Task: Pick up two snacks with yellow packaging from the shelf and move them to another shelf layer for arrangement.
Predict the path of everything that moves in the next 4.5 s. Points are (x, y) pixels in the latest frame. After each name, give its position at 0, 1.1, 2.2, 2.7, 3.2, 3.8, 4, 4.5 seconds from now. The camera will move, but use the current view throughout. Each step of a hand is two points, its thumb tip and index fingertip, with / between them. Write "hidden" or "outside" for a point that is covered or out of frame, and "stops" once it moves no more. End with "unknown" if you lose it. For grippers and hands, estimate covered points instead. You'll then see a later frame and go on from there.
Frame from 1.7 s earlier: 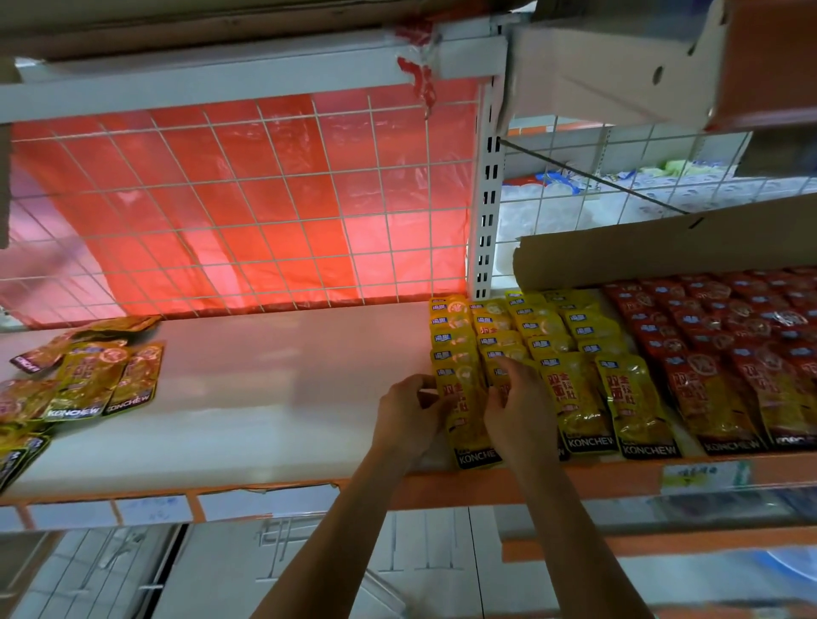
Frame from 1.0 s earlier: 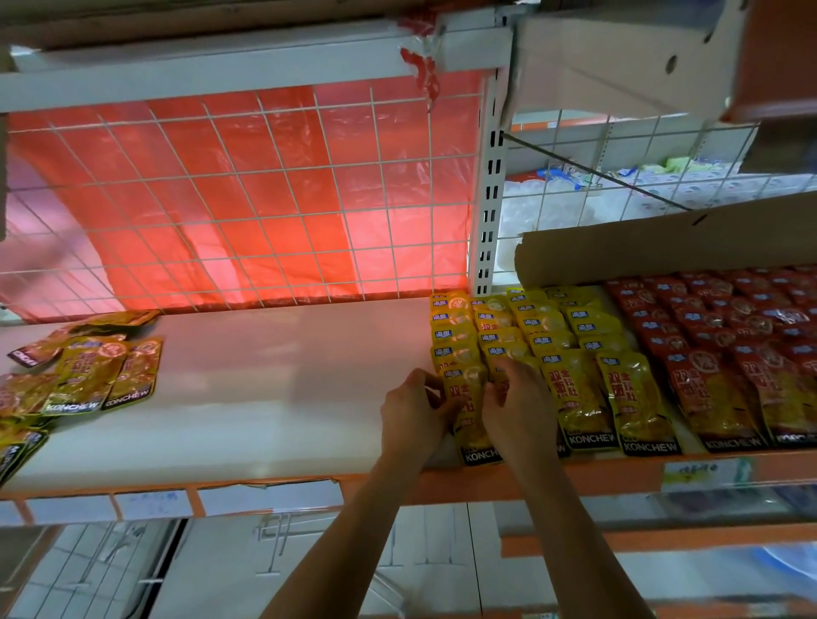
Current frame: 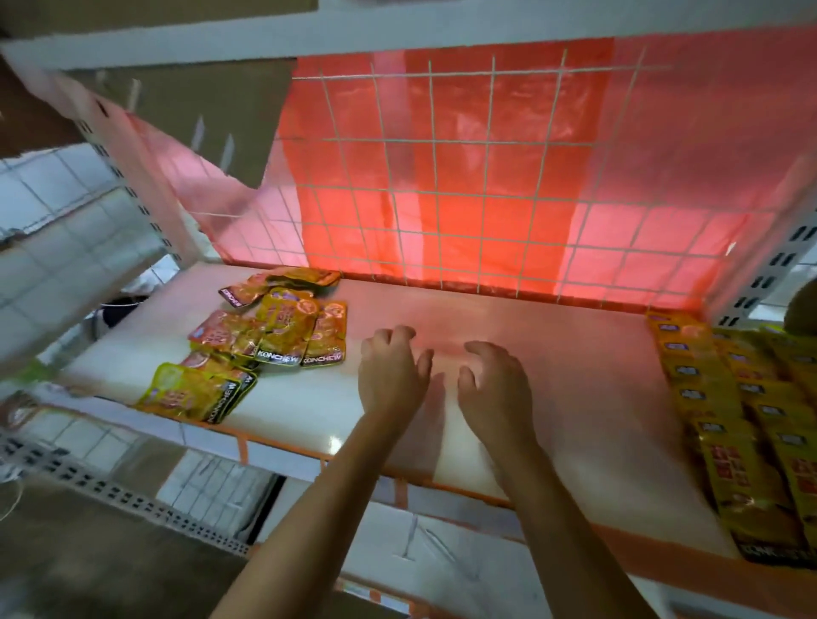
yellow snack packet: (286, 328) (278, 307) (404, 332) (497, 341) (603, 348) (633, 338) (635, 338) hidden
yellow snack packet: (328, 333) (328, 326) (440, 358) (551, 347) (702, 351) (718, 352) (707, 348) (623, 339)
left hand: (427, 347)/(409, 329) (290, 326)/(288, 308) (394, 332)/(396, 319) (476, 343)/(473, 304) (603, 348)/(596, 322) (623, 342)/(630, 334) (628, 333)/(627, 322) (623, 317)/(609, 291)
right hand: (466, 369)/(466, 342) (335, 337)/(333, 322) (422, 371)/(468, 351) (547, 349)/(576, 343) (709, 357)/(738, 355) (728, 355)/(756, 346) (722, 353)/(747, 342) (704, 342)/(709, 322)

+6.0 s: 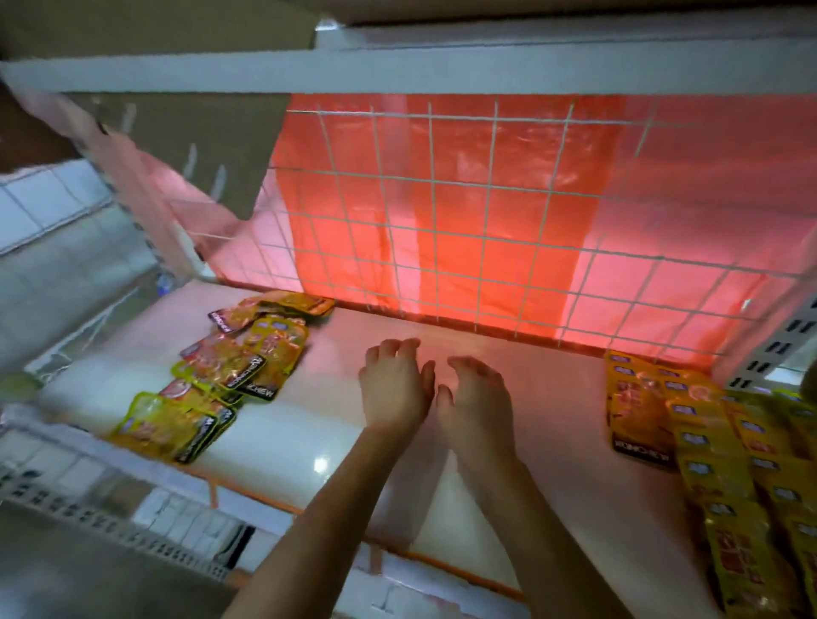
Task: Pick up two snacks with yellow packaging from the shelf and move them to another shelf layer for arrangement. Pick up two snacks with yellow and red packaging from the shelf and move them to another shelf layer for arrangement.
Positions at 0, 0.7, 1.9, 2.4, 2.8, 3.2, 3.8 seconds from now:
red and yellow snack packet: (222, 359) (210, 349) (447, 364) (656, 423) outside outside outside
yellow snack packet: (273, 356) (267, 340) (443, 402) (581, 412) (638, 427) (635, 427) (628, 435)
left hand: (427, 358)/(414, 337) (239, 349)/(210, 346) (443, 373)/(438, 364) (576, 412)/(583, 400) (649, 432)/(643, 417) (651, 434)/(630, 414) outside
right hand: (443, 384)/(447, 355) (261, 357)/(260, 342) (468, 361)/(468, 355) (677, 406)/(684, 405) outside outside outside

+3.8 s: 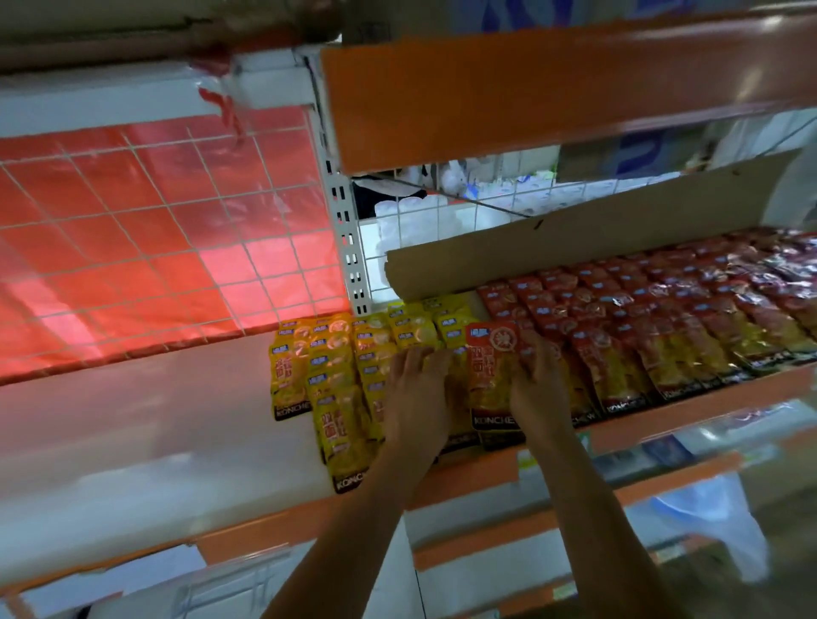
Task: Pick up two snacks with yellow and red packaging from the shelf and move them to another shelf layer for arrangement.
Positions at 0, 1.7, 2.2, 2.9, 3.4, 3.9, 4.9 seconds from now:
red and yellow snack packet: (493, 375) (742, 337) hidden hidden hidden hidden hidden
yellow snack packet: outside outside outside outside outside outside (226, 379)
yellow snack packet: hidden hidden hidden hidden outside outside (260, 365)
left hand: (438, 384)/(445, 351) (624, 363)/(614, 339) unknown
right hand: (510, 354)/(518, 327) (714, 334)/(732, 314) (471, 364)/(465, 334) (27, 471)/(41, 443) outside outside (264, 354)/(279, 318)

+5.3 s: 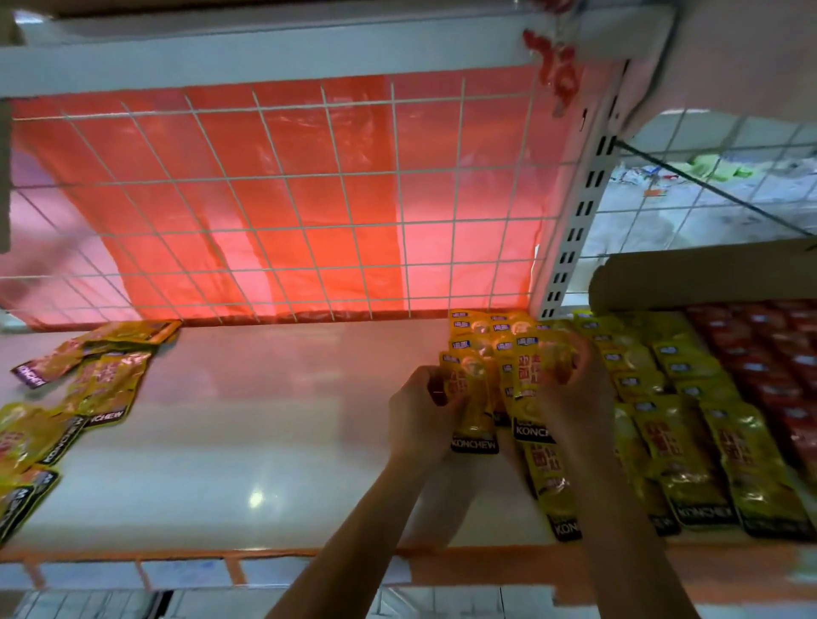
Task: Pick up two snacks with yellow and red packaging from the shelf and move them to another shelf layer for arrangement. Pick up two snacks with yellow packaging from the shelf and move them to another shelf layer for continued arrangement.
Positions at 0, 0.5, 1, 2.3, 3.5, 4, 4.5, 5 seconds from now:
yellow snack packet: (470, 401) (479, 400) (500, 409) hidden hidden hidden hidden hidden
yellow snack packet: (536, 387) (525, 395) (462, 418) (501, 420) stops
yellow snack packet: (131, 334) (131, 334) (131, 334) (131, 334) (110, 340) (197, 333) (350, 357) (469, 421)
yellow snack packet: hidden hidden hidden hidden (113, 330) (224, 335) (396, 349) (531, 365)
left hand: (468, 389)/(449, 373) (472, 388)/(466, 376) (453, 402)/(434, 363) (188, 401)/(162, 383) (96, 372)/(95, 357) (188, 337)/(182, 337) (335, 353)/(339, 357) (456, 416)/(453, 417)
right hand: (548, 350)/(564, 327) (530, 380)/(552, 333) (530, 383)/(528, 350) (240, 410)/(234, 377) (151, 356)/(148, 344) (225, 351)/(208, 332) (385, 376)/(396, 346) (539, 362)/(536, 358)

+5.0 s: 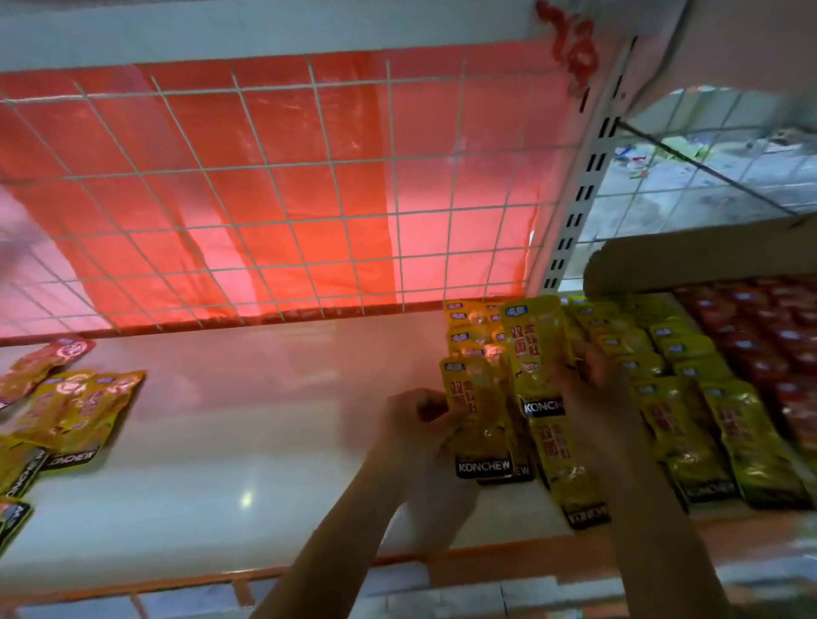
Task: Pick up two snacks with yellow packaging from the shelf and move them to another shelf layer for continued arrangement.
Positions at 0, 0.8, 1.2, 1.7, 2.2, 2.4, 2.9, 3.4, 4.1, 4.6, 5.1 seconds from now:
yellow snack packet: (476, 416) (483, 433) hidden hidden hidden hidden hidden hidden hidden hidden hidden
yellow snack packet: (537, 356) (512, 464) stops
red and yellow snack packet: (41, 366) (41, 366) (41, 366) (41, 366) (41, 366) (41, 366) (50, 353) (116, 327) (346, 356) (521, 353) (592, 347)
yellow snack packet: (93, 419) (93, 419) (93, 419) (93, 419) (93, 419) (96, 412) (113, 420) (176, 399) (354, 391) (418, 350) (428, 337)
left hand: (462, 412)/(460, 414) (470, 424)/(465, 426) (468, 423)/(461, 422) (366, 403)/(358, 379) (145, 407)/(113, 401) (59, 396)/(29, 395) (44, 370)/(21, 367) (99, 340)/(91, 343) (338, 347)/(345, 353) (422, 340)/(415, 332) (430, 335)/(425, 325)
right hand: (546, 353)/(543, 349) (514, 467)/(526, 432) (515, 467)/(540, 426) (378, 429)/(384, 388) (164, 416)/(173, 377) (104, 413)/(124, 386) (72, 419)/(129, 366) (169, 379)/(189, 342) (353, 323)/(356, 338) (539, 318)/(522, 341) (613, 307)/(598, 316)

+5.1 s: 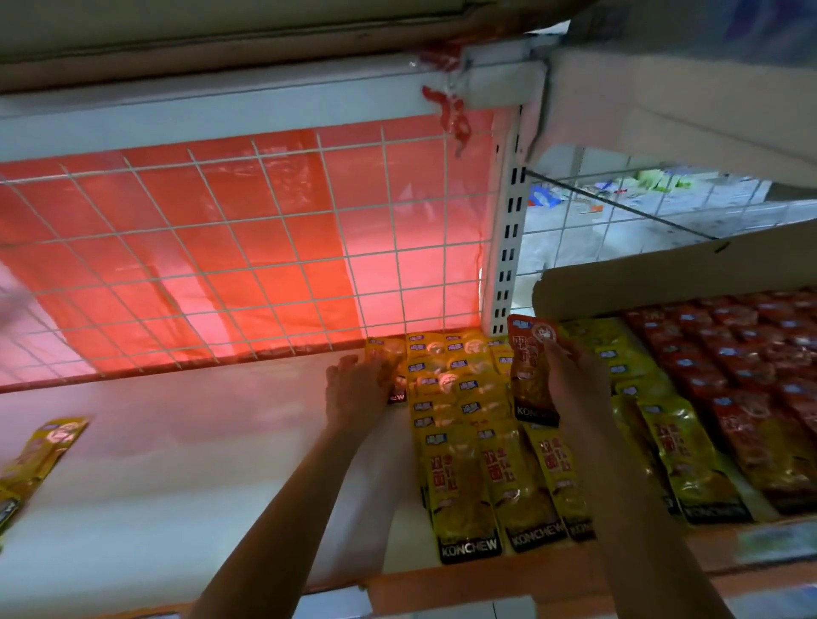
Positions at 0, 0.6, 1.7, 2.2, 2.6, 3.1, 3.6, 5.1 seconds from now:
red and yellow snack packet: (535, 370) (624, 382) outside outside outside hidden hidden hidden
left hand: (389, 366)/(387, 357) (578, 388)/(572, 355) outside outside outside outside (564, 447)/(527, 403) outside
right hand: (548, 332)/(536, 341) (652, 349)/(643, 342) outside outside outside outside (586, 455)/(576, 426) (51, 471)/(67, 435)

